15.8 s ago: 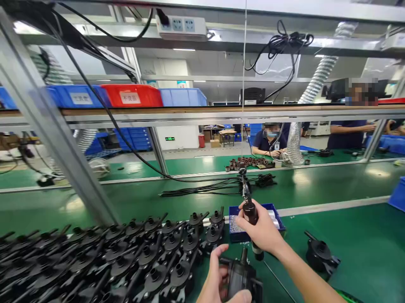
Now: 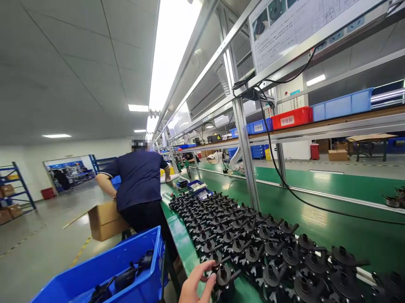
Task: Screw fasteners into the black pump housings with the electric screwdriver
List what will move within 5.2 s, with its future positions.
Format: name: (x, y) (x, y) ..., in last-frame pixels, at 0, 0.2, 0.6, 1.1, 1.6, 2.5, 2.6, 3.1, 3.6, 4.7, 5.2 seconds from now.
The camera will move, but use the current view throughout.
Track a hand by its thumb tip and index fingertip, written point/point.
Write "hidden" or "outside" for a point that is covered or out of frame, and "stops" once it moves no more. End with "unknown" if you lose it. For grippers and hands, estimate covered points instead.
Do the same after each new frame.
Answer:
black pump housing: hidden (231, 286) (218, 264) hidden hidden hidden hidden hidden hidden hidden hidden

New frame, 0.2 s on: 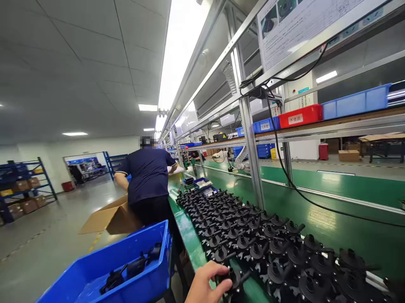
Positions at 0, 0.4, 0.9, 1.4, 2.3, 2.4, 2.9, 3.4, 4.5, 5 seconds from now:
black pump housing: (234, 283) (222, 261) hidden hidden hidden hidden hidden hidden hidden hidden

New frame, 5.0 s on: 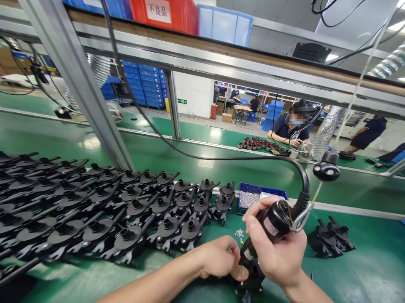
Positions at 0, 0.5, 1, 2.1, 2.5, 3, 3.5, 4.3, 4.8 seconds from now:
black electric screwdriver: (269, 229) (268, 233) (269, 224) (272, 227) (278, 235) (279, 233) (278, 235) (264, 232) (291, 232)
black pump housing: hidden hidden (247, 267) (252, 267) (251, 269) (252, 271) (251, 268) (252, 270) (249, 279)
right hand: (251, 217)/(258, 208) (250, 229)/(258, 216) (251, 217)/(256, 209) (255, 216)/(263, 209) (262, 217)/(271, 210) (263, 216)/(271, 208) (262, 248)/(266, 232) (249, 217)/(255, 212) (273, 215)/(283, 210)

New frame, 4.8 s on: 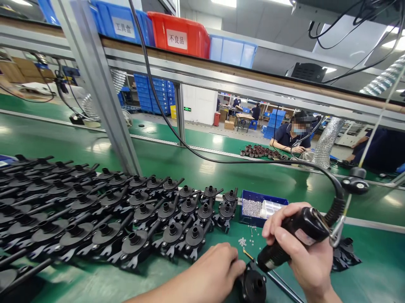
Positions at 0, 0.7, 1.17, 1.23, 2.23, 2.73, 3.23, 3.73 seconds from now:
black electric screwdriver: (293, 238) (282, 238) (281, 243) (282, 244) (283, 243) (274, 243) (273, 241) (293, 243)
left hand: (242, 264)/(235, 273) (232, 252)/(236, 258) (248, 274)/(236, 276) (248, 274)/(237, 276) (257, 299)/(241, 285) unknown
right hand: (276, 222)/(285, 217) (269, 228)/(273, 221) (265, 234)/(270, 229) (265, 235)/(270, 230) (266, 234)/(274, 228) (258, 233)/(264, 227) (257, 232)/(262, 222) (273, 225)/(281, 220)

